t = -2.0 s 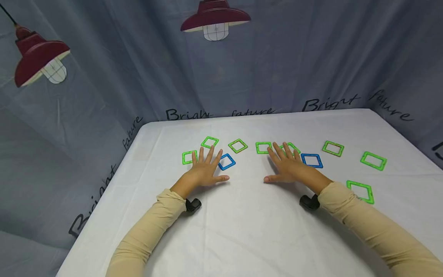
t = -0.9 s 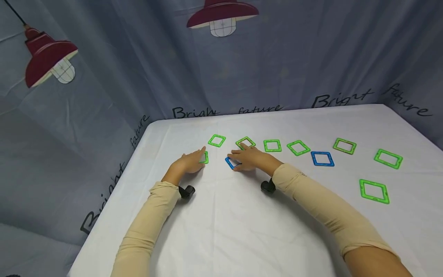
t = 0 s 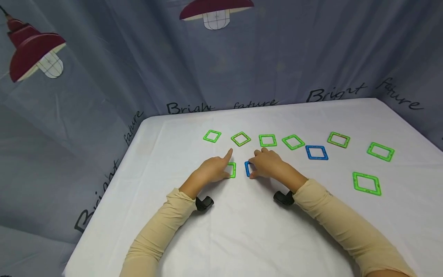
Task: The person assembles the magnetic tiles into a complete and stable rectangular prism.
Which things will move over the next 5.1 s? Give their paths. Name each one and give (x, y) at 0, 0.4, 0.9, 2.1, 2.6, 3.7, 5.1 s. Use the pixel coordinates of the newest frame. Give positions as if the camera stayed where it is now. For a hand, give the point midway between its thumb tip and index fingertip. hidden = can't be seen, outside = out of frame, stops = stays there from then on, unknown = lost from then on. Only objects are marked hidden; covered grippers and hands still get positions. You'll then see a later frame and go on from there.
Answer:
green square magnetic tile: (228, 170) (237, 173) stops
green square magnetic tile: (212, 136) (212, 136) (212, 136) (215, 137) (216, 140) (224, 167) (228, 172)
left hand: (237, 163) (248, 166) (250, 167) (223, 135) (221, 140) (231, 168) (235, 171)

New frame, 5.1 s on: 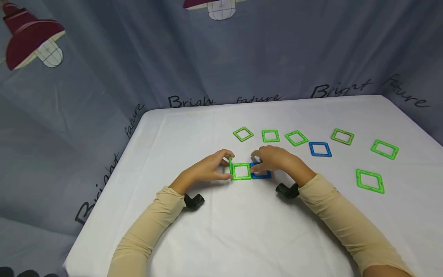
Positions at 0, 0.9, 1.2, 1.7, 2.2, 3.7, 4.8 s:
green and red square magnetic tile: (243, 134) (243, 134) (242, 135) (243, 137) (246, 145) (239, 158) (240, 158)
right hand: (256, 164) (246, 135) (248, 136) (248, 138) (250, 146) (243, 157) (269, 139)

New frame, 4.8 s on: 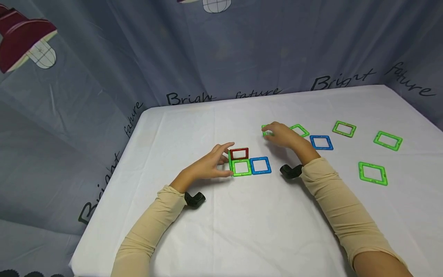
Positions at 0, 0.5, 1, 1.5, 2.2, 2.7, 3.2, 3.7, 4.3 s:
green square magnetic tile: (271, 131) (271, 132) (268, 137) (253, 137) (238, 156) stops
right hand: (269, 134) (277, 139) (275, 143) (262, 147) (246, 165) (247, 164) (265, 141) (296, 129) (299, 133)

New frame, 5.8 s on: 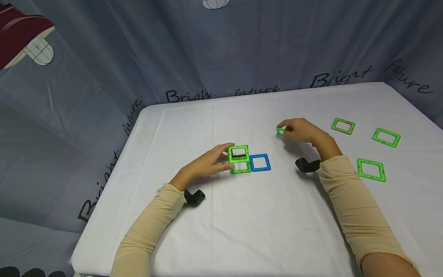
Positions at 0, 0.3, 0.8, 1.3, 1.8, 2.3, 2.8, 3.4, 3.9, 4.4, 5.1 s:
green square magnetic tile: (285, 132) (275, 136) (263, 143) (258, 148) stops
blue square magnetic tile: (321, 139) (321, 139) (321, 139) (321, 139) (321, 139) (321, 139) (321, 139) (319, 139) (315, 139) (292, 146) (279, 150)
right hand: (286, 132) (280, 133) (267, 142) (261, 148) (260, 148) (260, 148) (267, 145) (307, 136) (312, 139) (289, 144) (278, 145)

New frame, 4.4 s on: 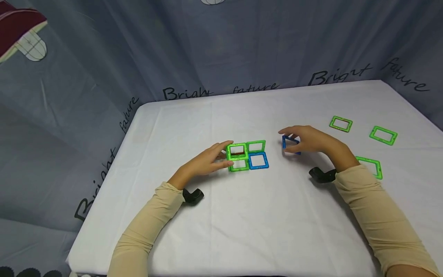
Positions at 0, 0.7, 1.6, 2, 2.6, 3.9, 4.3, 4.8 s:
blue square magnetic tile: (291, 145) (278, 148) (269, 154) stops
green square magnetic tile with reddish underside: (341, 124) (341, 124) (341, 124) (341, 124) (341, 124) (338, 122) (333, 126) (301, 122)
right hand: (287, 143) (277, 143) (274, 145) (274, 146) (280, 143) (339, 117) (332, 123) (300, 122)

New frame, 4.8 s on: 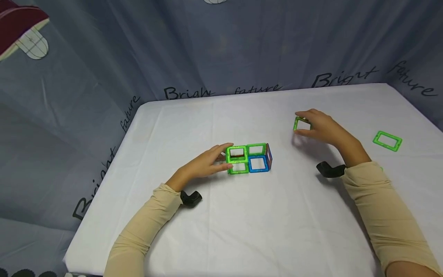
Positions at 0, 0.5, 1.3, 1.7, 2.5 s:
green square magnetic tile with reddish underside: (303, 125) (265, 140) (257, 151) stops
right hand: (302, 125) (263, 141) (254, 152) stops

